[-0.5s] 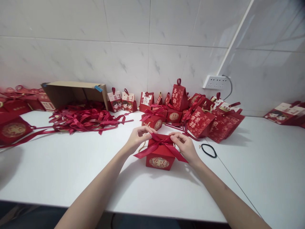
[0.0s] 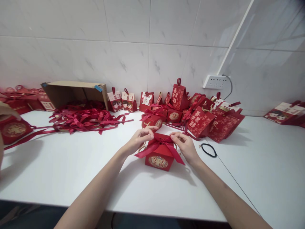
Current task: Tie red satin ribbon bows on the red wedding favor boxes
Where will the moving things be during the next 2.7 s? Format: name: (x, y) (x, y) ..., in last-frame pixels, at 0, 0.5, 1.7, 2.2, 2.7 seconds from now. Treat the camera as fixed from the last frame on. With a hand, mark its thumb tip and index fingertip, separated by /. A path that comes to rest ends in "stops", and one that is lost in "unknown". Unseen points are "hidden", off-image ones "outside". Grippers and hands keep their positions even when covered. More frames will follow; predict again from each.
red favor box with satin ribbon bow: (160, 153) (159, 153) (159, 152) (161, 148) (165, 136)
left hand: (154, 137)/(151, 141) (156, 132)/(153, 139) (154, 134)/(147, 139) (155, 132)/(149, 138) (168, 155)/(164, 158)
right hand: (171, 135)/(173, 142) (172, 135)/(172, 143) (172, 140)/(174, 147) (164, 160)/(173, 125) (167, 145)/(182, 124)

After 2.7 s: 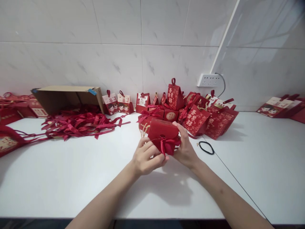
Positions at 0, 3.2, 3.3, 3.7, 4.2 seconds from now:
red favor box with satin ribbon bow: (148, 120) (148, 120) (148, 120) (148, 120) (147, 127)
left hand: (166, 156)/(162, 159) (160, 153)/(157, 157) (160, 155)/(157, 158) (157, 146)/(156, 153) unknown

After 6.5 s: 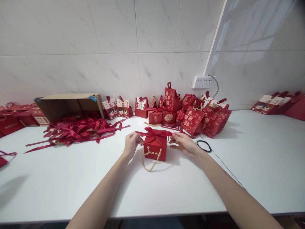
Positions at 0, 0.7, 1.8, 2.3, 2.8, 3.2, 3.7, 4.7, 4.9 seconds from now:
red favor box with satin ribbon bow: (155, 146) (153, 143) (155, 144) (155, 146) (159, 147) (157, 149) (161, 152) (159, 153) (158, 153)
left hand: (140, 135)/(139, 139) (107, 131)/(105, 134) (147, 135)/(145, 135) (146, 133)/(142, 138) (148, 137)/(142, 142) (147, 139)/(140, 143) (148, 141)/(142, 144) (160, 132)/(161, 137) (161, 131)/(162, 133)
right hand: (171, 134)/(172, 138) (200, 126)/(205, 130) (165, 143)/(172, 146) (167, 138)/(169, 147) (172, 137)/(175, 144) (172, 141)/(176, 146) (158, 131)/(156, 136) (158, 138)/(155, 137) (158, 139)/(155, 139)

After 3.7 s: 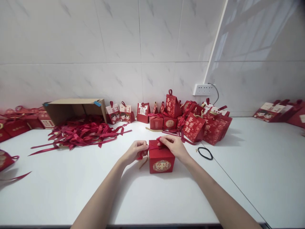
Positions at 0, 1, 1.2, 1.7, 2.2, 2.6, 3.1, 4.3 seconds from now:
red favor box with satin ribbon bow: (162, 158) (160, 159) (159, 159) (160, 159) (159, 161) (159, 160) (158, 163) (157, 162)
left hand: (150, 146)/(143, 150) (161, 138)/(162, 143) (162, 137)/(163, 139) (157, 142)/(156, 144) (157, 147)/(158, 149) (160, 145)/(161, 148) (158, 142)/(160, 149) (154, 140)/(157, 147)
right hand: (159, 137)/(157, 142) (159, 143)/(156, 143) (159, 145)/(156, 144) (158, 144)/(161, 144) (160, 145)/(163, 146) (162, 144)/(163, 144) (162, 144)/(163, 145) (163, 146)/(163, 150)

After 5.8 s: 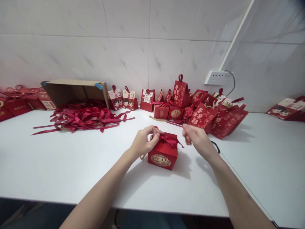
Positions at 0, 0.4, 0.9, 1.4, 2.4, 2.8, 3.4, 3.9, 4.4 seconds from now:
left hand: (159, 135)/(155, 139) (159, 137)/(155, 140) (159, 140)/(155, 143) (159, 139)/(155, 143) (163, 136)/(162, 139) (164, 139)/(168, 138) (163, 139)/(169, 134) (153, 128)/(149, 136) (157, 140)/(146, 145)
right hand: (180, 126)/(181, 138) (169, 145)/(177, 147) (168, 141)/(181, 150) (172, 142)/(179, 147) (176, 133)/(176, 141) (176, 126)/(176, 131) (177, 129)/(185, 143) (174, 137)/(182, 145) (175, 138)/(181, 145)

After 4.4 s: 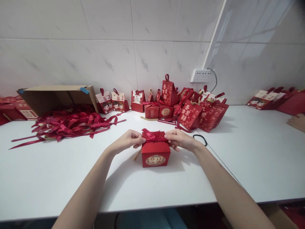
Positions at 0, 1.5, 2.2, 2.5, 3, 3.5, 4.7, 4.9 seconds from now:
red favor box with satin ribbon bow: (155, 151) (156, 147) (158, 148) (159, 148) (158, 148) (159, 149) (155, 130) (155, 130)
left hand: (147, 139)/(136, 146) (142, 128)/(142, 123) (149, 136)/(150, 131) (149, 137)/(147, 131) (150, 135)/(142, 143) (149, 133)/(143, 140) (152, 142)/(150, 145) (152, 141)/(149, 145)
right hand: (163, 136)/(170, 142) (176, 137)/(177, 139) (167, 143)/(174, 145) (170, 147)/(178, 148) (169, 148)/(178, 149) (173, 133)/(178, 136) (157, 141)/(162, 117) (157, 141)/(161, 118)

